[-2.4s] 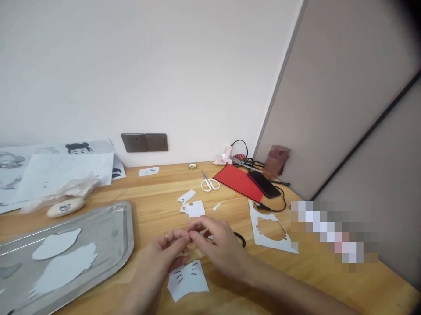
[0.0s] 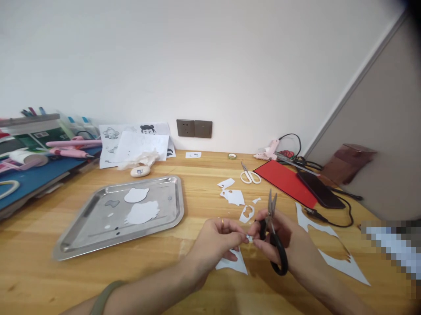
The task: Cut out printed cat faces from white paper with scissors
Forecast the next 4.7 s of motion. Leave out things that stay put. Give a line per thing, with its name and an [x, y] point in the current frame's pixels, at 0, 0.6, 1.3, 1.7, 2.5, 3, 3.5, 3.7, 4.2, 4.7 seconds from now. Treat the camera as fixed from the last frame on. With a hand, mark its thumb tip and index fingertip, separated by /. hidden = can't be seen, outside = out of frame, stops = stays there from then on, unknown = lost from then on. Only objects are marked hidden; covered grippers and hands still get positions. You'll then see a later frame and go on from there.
black-handled scissors: [271, 229] [263, 233] [265, 231] [264, 230] [263, 230] [262, 231] [263, 231] [263, 231] [263, 231] [257, 240]
tiny white paper cutout: [248, 237] [248, 239] [248, 236] [248, 236] [247, 236] [247, 235] [247, 236] [247, 236] [248, 236] [241, 217]
left hand: [247, 237]/[247, 240] [247, 240]/[246, 243] [249, 239]/[246, 242] [248, 237]/[247, 241] [247, 237]/[246, 242] [247, 239]/[249, 243] [247, 240]/[249, 244] [248, 240]/[249, 243] [248, 240]/[249, 244] [240, 220]/[240, 224]
right hand: [253, 240]/[258, 223] [249, 239]/[250, 225] [247, 233]/[252, 219] [247, 233]/[252, 219] [246, 234]/[251, 220] [244, 236]/[251, 222] [245, 237]/[252, 221] [246, 237]/[251, 221] [246, 237]/[251, 221] [254, 248]/[245, 241]

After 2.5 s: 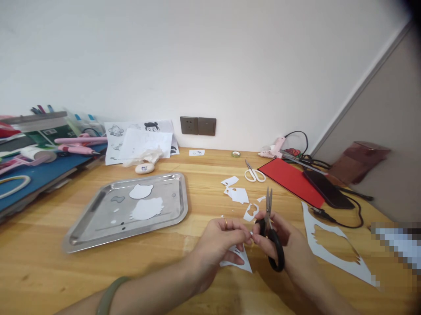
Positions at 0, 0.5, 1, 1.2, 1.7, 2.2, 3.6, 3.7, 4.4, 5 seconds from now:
black-handled scissors: [270, 229] [269, 230] [270, 230] [270, 230] [271, 230] [266, 239] [261, 244] [261, 244] [260, 244] [281, 235]
tiny white paper cutout: [252, 234] [252, 234] [252, 234] [253, 234] [253, 234] [246, 215] [246, 217] [246, 217] [246, 217] [255, 235]
left hand: [252, 236]/[251, 240] [252, 237]/[254, 242] [253, 239]/[254, 243] [253, 238]/[254, 241] [253, 238]/[254, 242] [245, 218]/[245, 222] [247, 216]/[248, 222] [247, 217]/[248, 222] [246, 218]/[246, 221] [255, 240]/[255, 241]
right hand: [251, 233]/[256, 219] [250, 234]/[256, 221] [251, 235]/[257, 220] [252, 235]/[256, 220] [251, 236]/[257, 220] [260, 247]/[250, 239] [253, 255]/[246, 251] [251, 256]/[246, 251] [247, 256]/[247, 252] [258, 236]/[258, 222]

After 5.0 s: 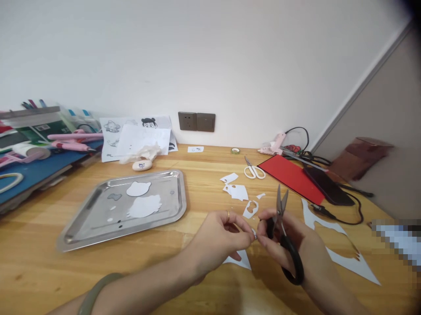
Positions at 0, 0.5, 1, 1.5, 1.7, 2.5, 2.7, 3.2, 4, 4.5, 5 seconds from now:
black-handled scissors: [282, 233] [275, 235] [279, 232] [277, 233] [269, 244] stops
tiny white paper cutout: [255, 233] [254, 233] [254, 233] [252, 223] [251, 219] [249, 219] [249, 219] [249, 219] [248, 218] stops
left hand: [255, 238]/[254, 239] [255, 241]/[254, 241] [259, 243]/[256, 244] [255, 228]/[252, 230] [252, 222]/[249, 225] [251, 223]/[250, 225] [252, 222]/[250, 225] [251, 222]/[248, 224] [247, 225]/[248, 226] [246, 222]/[246, 224] [247, 220]/[245, 222]
right hand: [258, 234]/[258, 219] [256, 240]/[255, 224] [258, 234]/[259, 221] [257, 238]/[256, 227] [256, 260]/[249, 252] [255, 263]/[247, 254] [255, 263]/[247, 255] [254, 264]/[249, 257] [253, 262]/[253, 261] stops

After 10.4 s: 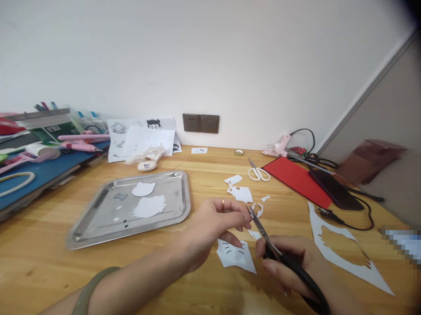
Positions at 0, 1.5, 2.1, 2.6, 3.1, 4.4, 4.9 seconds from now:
black-handled scissors: [272, 248] [277, 239] [274, 242] [271, 243] [270, 243] [289, 227] [276, 233]
tiny white paper cutout: [251, 217] [250, 213] [148, 200] [110, 213] [111, 215] [113, 211] [113, 211]
white paper with printed whiskers: [237, 256] [237, 256] [237, 256] [237, 256] [237, 256] [234, 249] [245, 226]
left hand: [251, 221]/[253, 223] [250, 214]/[249, 217] [149, 199]/[148, 201] [105, 211]/[108, 215] [109, 207]/[102, 217] [230, 255]/[231, 237] [251, 225]/[249, 224]
right hand: [257, 262]/[262, 266] [258, 243]/[265, 254] [254, 253]/[265, 262] [252, 249]/[262, 266] [252, 250]/[264, 268] [270, 227]/[270, 231] [256, 237]/[263, 221]

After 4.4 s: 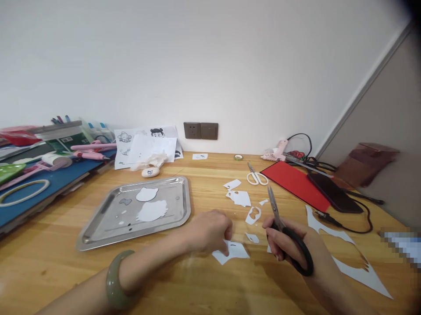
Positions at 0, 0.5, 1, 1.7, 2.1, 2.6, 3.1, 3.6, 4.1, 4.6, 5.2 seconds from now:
black-handled scissors: [281, 227] [270, 234] [276, 226] [272, 226] [288, 215] [270, 252] [242, 201] [250, 195] [263, 236] [260, 239] [258, 240]
white paper with printed whiskers: [232, 251] [241, 228] [248, 242] [243, 225] [233, 206] [216, 203] [205, 195] [213, 192] [232, 195] [240, 211] [242, 217]
ring-shaped paper scrap: [253, 215] [253, 215] [253, 215] [253, 215] [253, 215] [253, 215] [233, 191] [238, 192] stops
jagged white paper scrap: [239, 199] [239, 199] [239, 199] [239, 199] [239, 199] [239, 199] [232, 186] [235, 188] stops
left hand: [227, 257]/[229, 240] [246, 226]/[246, 226] [251, 248]/[252, 239] [241, 228]/[245, 231] [232, 219]/[231, 220] [212, 207]/[214, 210] [201, 198]/[203, 205] [213, 197]/[214, 203] [228, 202]/[230, 208] [238, 215]/[239, 226] [242, 223]/[243, 232]
right hand: [263, 228]/[264, 232] [251, 238]/[258, 223] [256, 232]/[260, 221] [254, 229]/[259, 221] [268, 217]/[271, 209] [282, 284]/[260, 264] [241, 202]/[226, 202] [242, 199]/[239, 194] [251, 244]/[251, 240] [249, 248]/[250, 248] [246, 248]/[249, 254]

